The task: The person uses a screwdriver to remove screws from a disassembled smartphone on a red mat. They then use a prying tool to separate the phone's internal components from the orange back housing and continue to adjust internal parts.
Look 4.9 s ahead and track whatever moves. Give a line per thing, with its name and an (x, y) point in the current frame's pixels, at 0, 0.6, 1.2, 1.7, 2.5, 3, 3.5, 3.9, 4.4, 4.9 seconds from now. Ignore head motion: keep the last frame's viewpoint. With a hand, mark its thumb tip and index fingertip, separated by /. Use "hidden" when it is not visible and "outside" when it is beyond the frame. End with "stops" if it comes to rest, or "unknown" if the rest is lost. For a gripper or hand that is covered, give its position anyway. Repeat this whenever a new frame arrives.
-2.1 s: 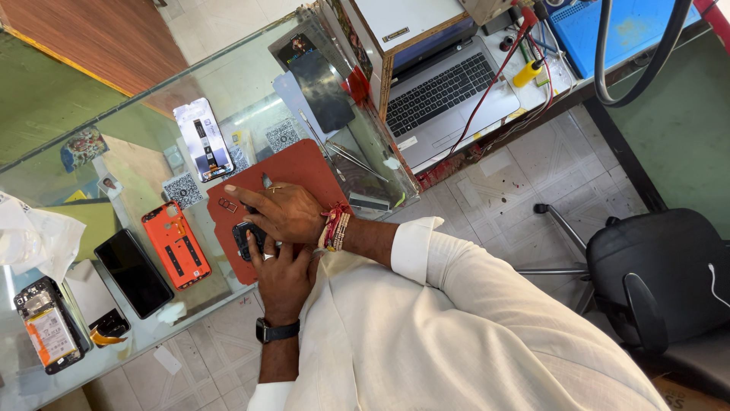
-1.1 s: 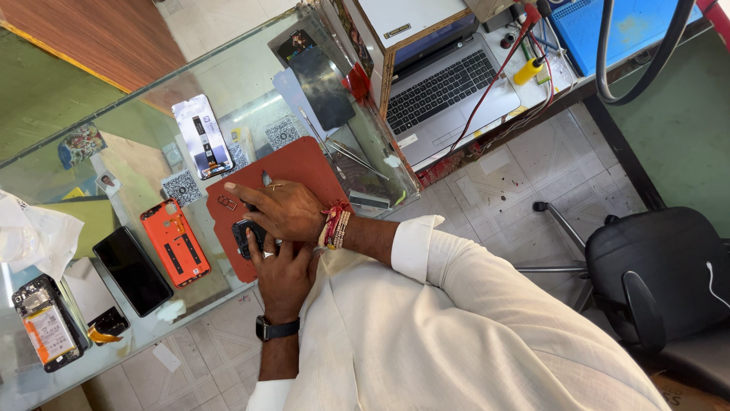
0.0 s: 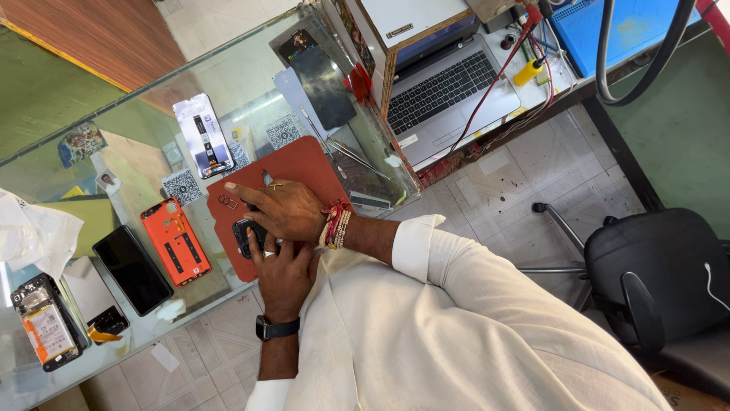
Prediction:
black precision screwdriver: (251, 208) (251, 209) (252, 207) (252, 207) (254, 204) (248, 203) (243, 203) (175, 240) (180, 238) (180, 234)
left hand: (322, 248)/(312, 235) (321, 248)/(312, 233) (321, 248)/(312, 235) (322, 247)/(314, 234) (323, 247)/(317, 231) (326, 240)/(319, 225) (311, 256)/(310, 242) (333, 262)/(319, 244) (332, 258)/(325, 242) (323, 257)/(318, 245)
right hand: (248, 219)/(233, 181) (249, 220)/(232, 182) (250, 217)/(232, 181) (251, 217)/(232, 180) (253, 215)/(235, 178) (253, 203)/(234, 173) (240, 213)/(225, 184) (184, 245)/(146, 232) (187, 248)/(158, 232) (187, 243)/(159, 227)

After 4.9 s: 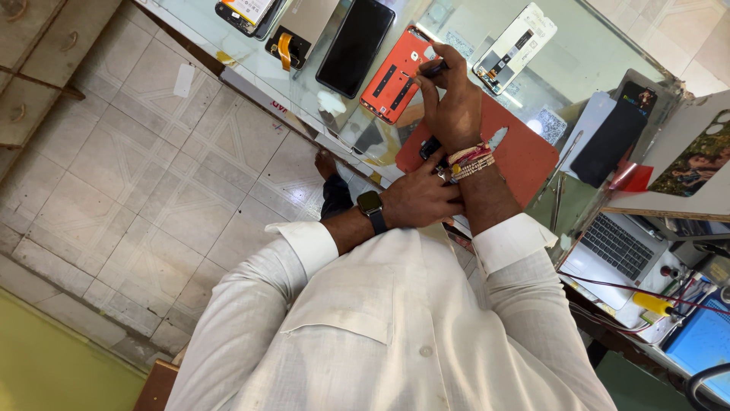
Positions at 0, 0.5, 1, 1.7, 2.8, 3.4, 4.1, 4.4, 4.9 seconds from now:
black precision screwdriver: (432, 69) (472, 84) (489, 129) (478, 135) (484, 136) (489, 126) hidden hidden hidden
left hand: (454, 215)/(464, 205) (457, 205)/(477, 193) (459, 203)/(472, 190) (461, 200)/(471, 187) (462, 199)/(474, 188) (459, 198)/(473, 186) (458, 201)/(471, 185) (453, 205)/(469, 189) (453, 207)/(468, 192)
right hand: (418, 77)/(438, 45) (454, 91)/(487, 60) (471, 131)/(509, 107) (465, 138)/(501, 115) (471, 138)/(505, 115) (470, 136)/(500, 112) (447, 131)/(472, 98) (453, 131)/(463, 101) (459, 134)/(491, 100)

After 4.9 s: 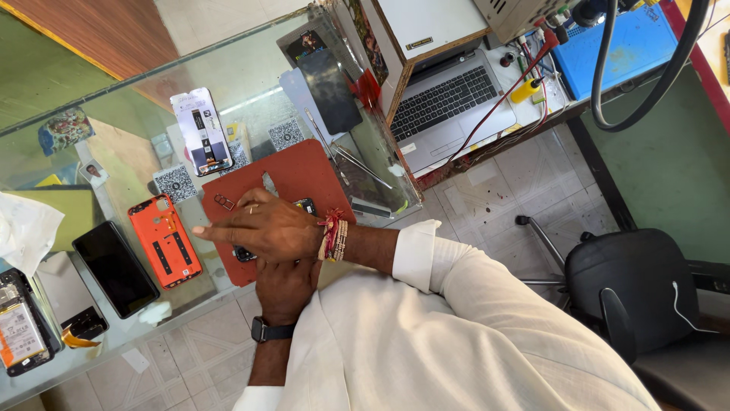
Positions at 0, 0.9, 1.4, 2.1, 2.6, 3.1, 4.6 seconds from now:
left hand: (321, 257)/(314, 239) (319, 257)/(309, 238) (316, 258)/(309, 242) (308, 250)/(307, 235) stops
right hand: (238, 247)/(201, 234) (234, 239)/(201, 235) (240, 239)/(205, 226) (248, 224)/(217, 191) (241, 222)/(221, 188) (232, 213)/(217, 189) (223, 205)/(185, 181)

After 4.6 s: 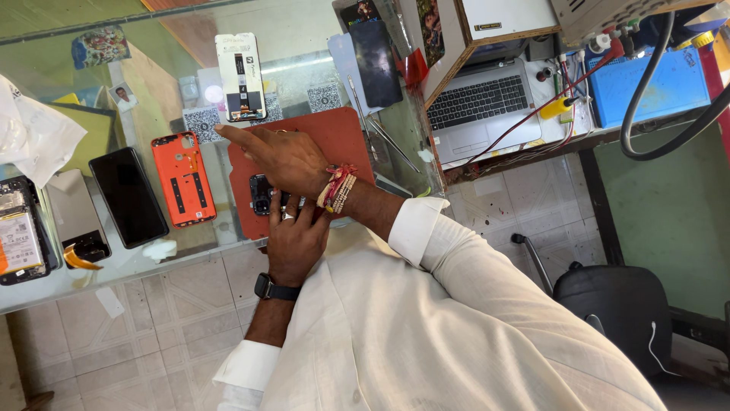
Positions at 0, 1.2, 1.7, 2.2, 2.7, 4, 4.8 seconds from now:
black precision screwdriver: hidden (172, 181) (178, 168) (178, 155) (170, 159) (208, 129) (248, 170)
left hand: (326, 218)/(330, 202) (334, 220)/(328, 190) (328, 212)/(316, 186) (333, 219)/(323, 203) (329, 219)/(329, 208) (323, 223)/(319, 197) (317, 221)/(318, 205)
right hand: (255, 157)/(223, 124) (173, 193)/(133, 148) (198, 167)/(182, 123) (181, 166)/(162, 123) (179, 167)/(143, 134) (209, 143)/(206, 100) (248, 181)/(236, 150)

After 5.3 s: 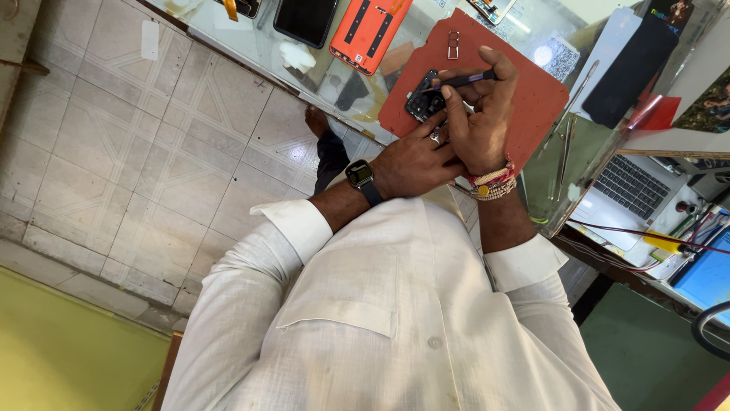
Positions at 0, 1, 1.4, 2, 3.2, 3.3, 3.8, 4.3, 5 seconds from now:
black precision screwdriver: (464, 80) hidden hidden hidden hidden hidden hidden (488, 41) outside
left hand: (455, 173)/(469, 163) (457, 186)/(476, 161) (455, 190)/(483, 161) (460, 189)/(485, 159) (459, 188)/(486, 155) (457, 185)/(484, 151) (459, 180)/(488, 149) (459, 186)/(478, 165) (465, 183)/(477, 166)
right hand: (449, 87)/(484, 50) (437, 105)/(466, 68) (455, 104)/(477, 72) (448, 102)/(465, 69) (440, 105)/(428, 65) (440, 103)/(429, 62) (443, 85)/(448, 25) (474, 42)/(499, 14) (414, 3)/outside

